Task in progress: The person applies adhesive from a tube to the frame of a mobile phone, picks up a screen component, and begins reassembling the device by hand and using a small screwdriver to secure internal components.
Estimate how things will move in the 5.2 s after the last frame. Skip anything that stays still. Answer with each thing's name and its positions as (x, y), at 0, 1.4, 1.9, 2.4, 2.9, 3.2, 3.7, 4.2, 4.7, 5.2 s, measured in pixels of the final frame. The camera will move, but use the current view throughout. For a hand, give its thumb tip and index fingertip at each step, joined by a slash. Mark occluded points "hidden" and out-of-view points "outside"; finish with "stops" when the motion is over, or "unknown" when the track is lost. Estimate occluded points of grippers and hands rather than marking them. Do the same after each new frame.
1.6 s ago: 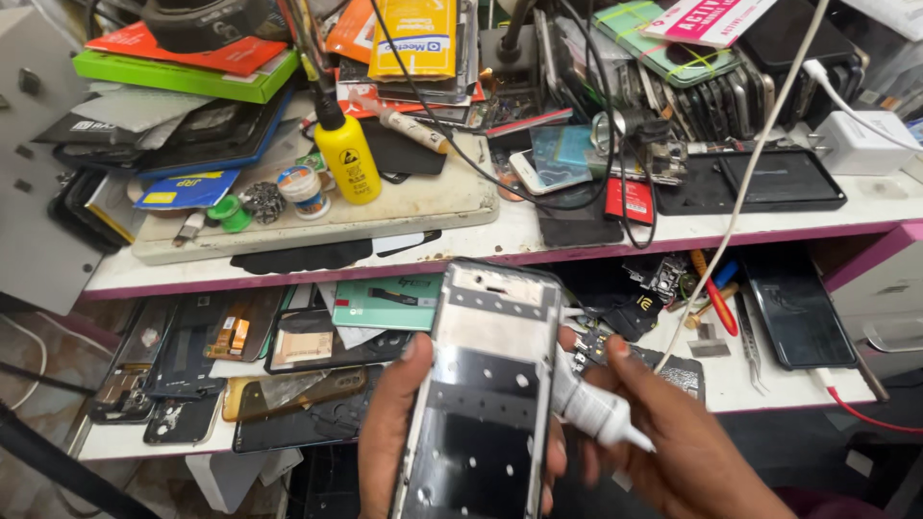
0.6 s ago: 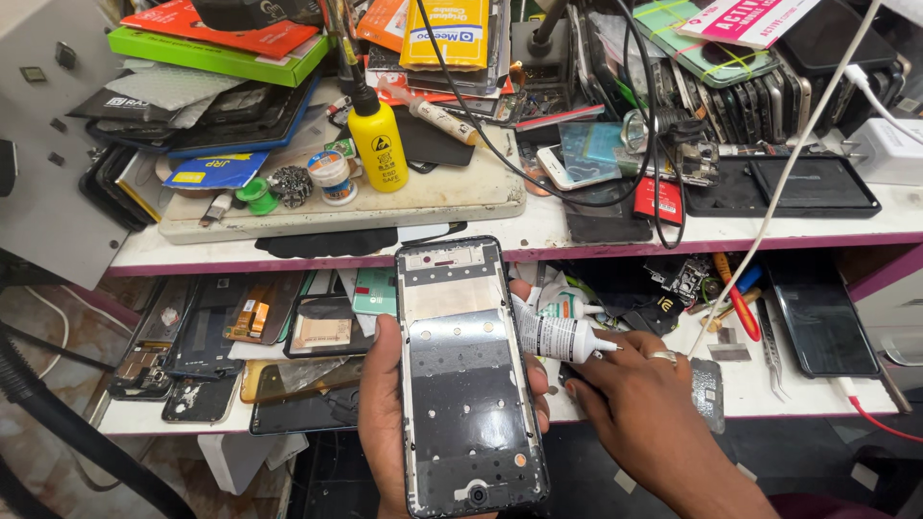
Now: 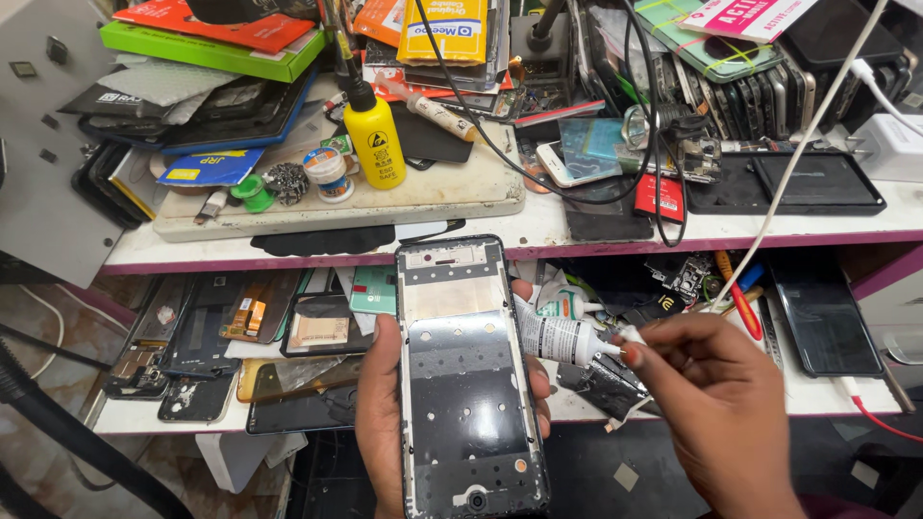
phone frame: (467, 379) (495, 386) (496, 384) (477, 375) (482, 374) (512, 386) (561, 410) (579, 439) (598, 387) (594, 364)
white adhesive tube: (560, 339) (575, 360) (570, 361) (547, 310) (585, 305) (667, 279) (659, 273) stops
small white tube cap: (630, 336) (611, 369) (605, 375) hidden hidden hidden hidden (664, 300) stops
left hand: (376, 315)/(516, 288) (416, 322)/(543, 308) (419, 319)/(530, 337) (397, 322)/(492, 310) (402, 314)/(501, 298) (439, 312)/(566, 323) (521, 344)/(606, 354) (555, 371)/(605, 379) (540, 364)/(552, 328) (618, 431)/(557, 298)
right hand: (636, 353)/(642, 336) (624, 389)/(623, 377) (603, 387)/(606, 373) (623, 354)/(599, 377) (657, 338)/(637, 357) (686, 327)/(660, 319) (680, 333)/(633, 302) (630, 405)/(610, 328) (673, 358)/(653, 309) (666, 354)/(638, 313)

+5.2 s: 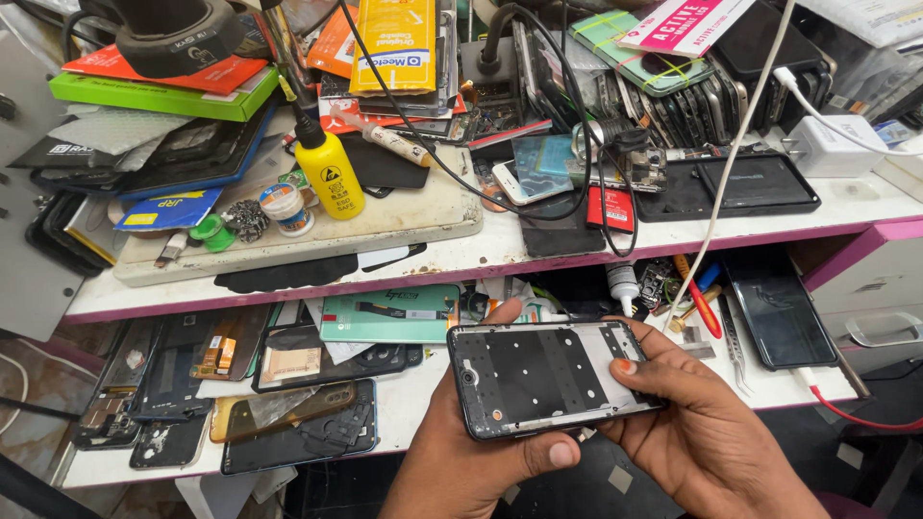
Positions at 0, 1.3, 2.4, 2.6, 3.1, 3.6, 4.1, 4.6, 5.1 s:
phone frame: (555, 378) (261, 358) (24, 419) (47, 415) (59, 409) (281, 386) (282, 401) (284, 401) (291, 411)
replacement screen with green backing: (389, 314) (389, 314) (263, 361) (361, 418) outside outside outside outside outside
left hand: (571, 445)/(515, 316) (150, 412)/(229, 302) outside outside/(13, 342) outside/(50, 307) (151, 431)/(271, 305) (151, 446)/(283, 310) (153, 450)/(284, 302) (157, 472)/(290, 304)
right hand: (624, 362)/(598, 322) (561, 400)/(562, 384) (400, 373)/(402, 287) (477, 438)/(492, 342) outside/(726, 482) outside outside outside outside

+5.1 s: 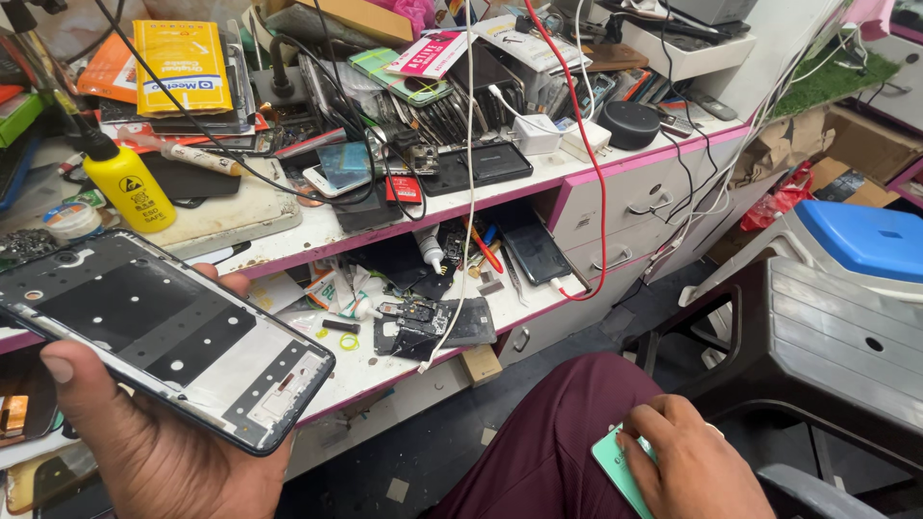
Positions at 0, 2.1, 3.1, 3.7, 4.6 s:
phone frame: (162, 336) (179, 359) (253, 325) (265, 310) (274, 302)
replacement screen with green backing: (622, 464) hidden (408, 236) (402, 251) (397, 258)
left hand: (52, 360)/(139, 266) (48, 366)/(174, 288) (207, 341)/(243, 288) (227, 315)/(245, 279) (257, 301)/(257, 275)

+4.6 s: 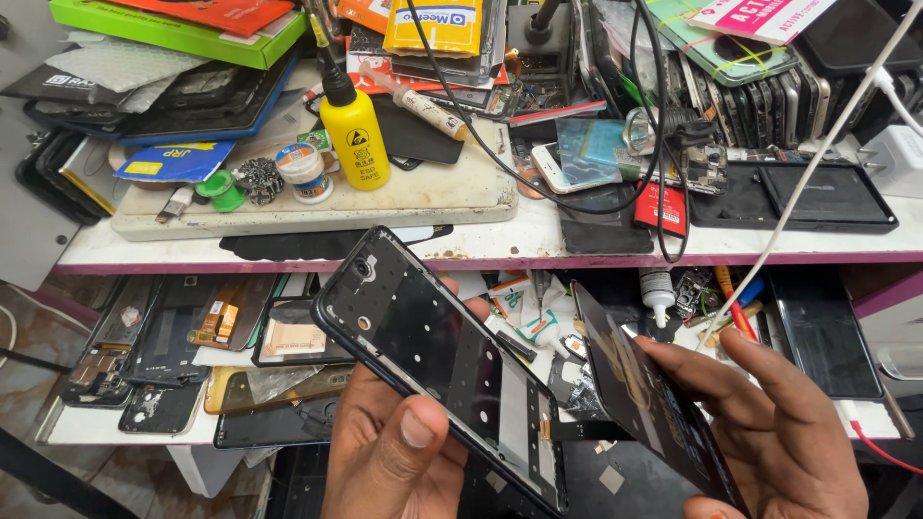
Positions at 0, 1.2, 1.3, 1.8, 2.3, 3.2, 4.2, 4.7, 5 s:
phone frame: (444, 368) (523, 398) (527, 404) (530, 406) (549, 423) (496, 366) (500, 377) (503, 386) (500, 388)
replacement screen with green backing: (656, 396) (601, 409) (602, 410) (595, 406) (586, 400) (500, 351) (506, 362) (507, 369) (504, 370)
left hand: (424, 398)/(433, 297) (586, 471)/(548, 337) (589, 474)/(549, 333) (606, 484)/(564, 344) (613, 492)/(580, 352) (469, 362)/(456, 331) (467, 366)/(461, 326) (475, 389)/(460, 311) (463, 397)/(454, 303)
right hand: (696, 489)/(733, 332) (647, 492)/(666, 344) (648, 488)/(666, 342) (660, 489)/(662, 344) (661, 487)/(661, 343) (618, 428)/(646, 347) (603, 427)/(611, 399) (594, 429)/(608, 409) (594, 438)/(615, 414)

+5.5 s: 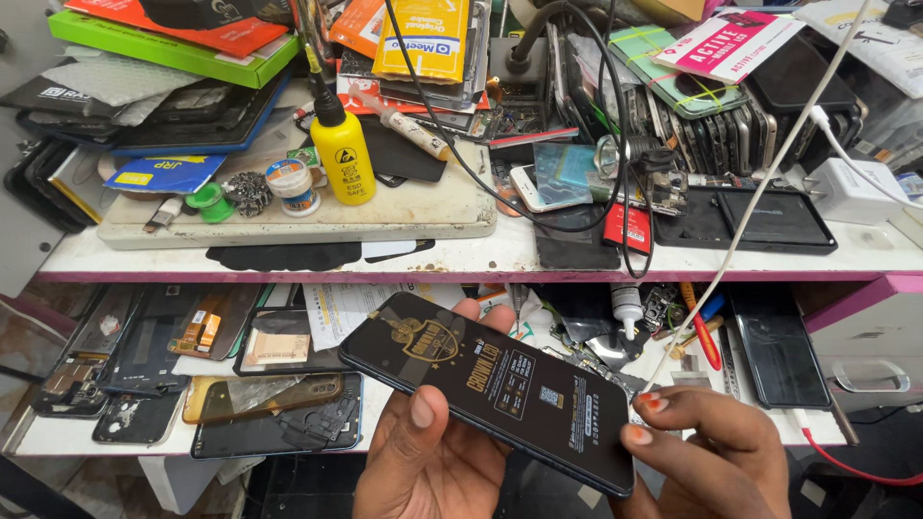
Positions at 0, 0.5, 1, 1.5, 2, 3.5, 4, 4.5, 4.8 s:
phone frame: (483, 407) (482, 402) (455, 407) (451, 402) (446, 398) (468, 398) (468, 398) (470, 403) (465, 397)
replacement screen with green backing: (490, 389) (485, 391) (458, 401) (453, 400) (446, 400) (471, 391) (471, 391) (471, 397) (464, 400)
left hand: (423, 387)/(458, 316) (404, 376)/(450, 311) (428, 374)/(434, 315) (432, 372)/(424, 320) (440, 378)/(427, 331) (457, 374)/(478, 319) (444, 369)/(467, 314) (480, 400)/(473, 338) (456, 382)/(441, 316)
right hand: (591, 449)/(632, 430) (596, 453)/(602, 441) (573, 460)/(599, 381) (547, 465)/(568, 405) (561, 454)/(577, 399) unknown

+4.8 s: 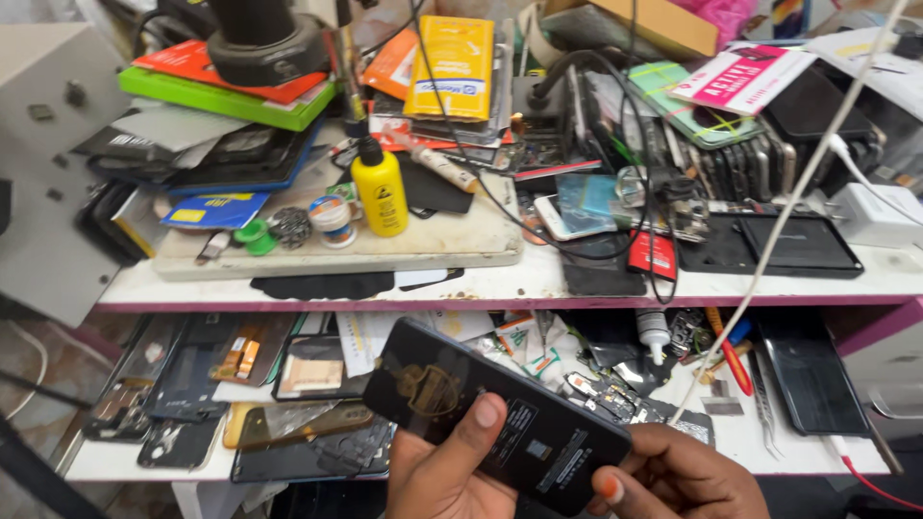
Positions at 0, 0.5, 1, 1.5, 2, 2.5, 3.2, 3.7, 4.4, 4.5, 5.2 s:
phone frame: (493, 415) (492, 421) (487, 424) (491, 424) (491, 424) (488, 424) (496, 423) (467, 442) (500, 454) (517, 455) (594, 447)
left hand: (489, 399)/(471, 336) (483, 395)/(471, 350) (476, 388)/(461, 350) (489, 393)/(458, 345) (490, 394)/(463, 346) (497, 401)/(464, 342) (464, 395)/(456, 347) (350, 412)/(460, 355) (439, 377)/(498, 369) (509, 421)/(510, 358) (607, 499)/(599, 384)
right hand: (609, 478)/(612, 447) (592, 481)/(598, 444) (603, 481)/(595, 441) (596, 478)/(597, 441) (595, 479)/(596, 441) (601, 477)/(594, 442) (597, 466)/(593, 442) outside/(563, 500) (680, 429)/(676, 424) (681, 425)/(681, 427) (641, 456)/(644, 371)

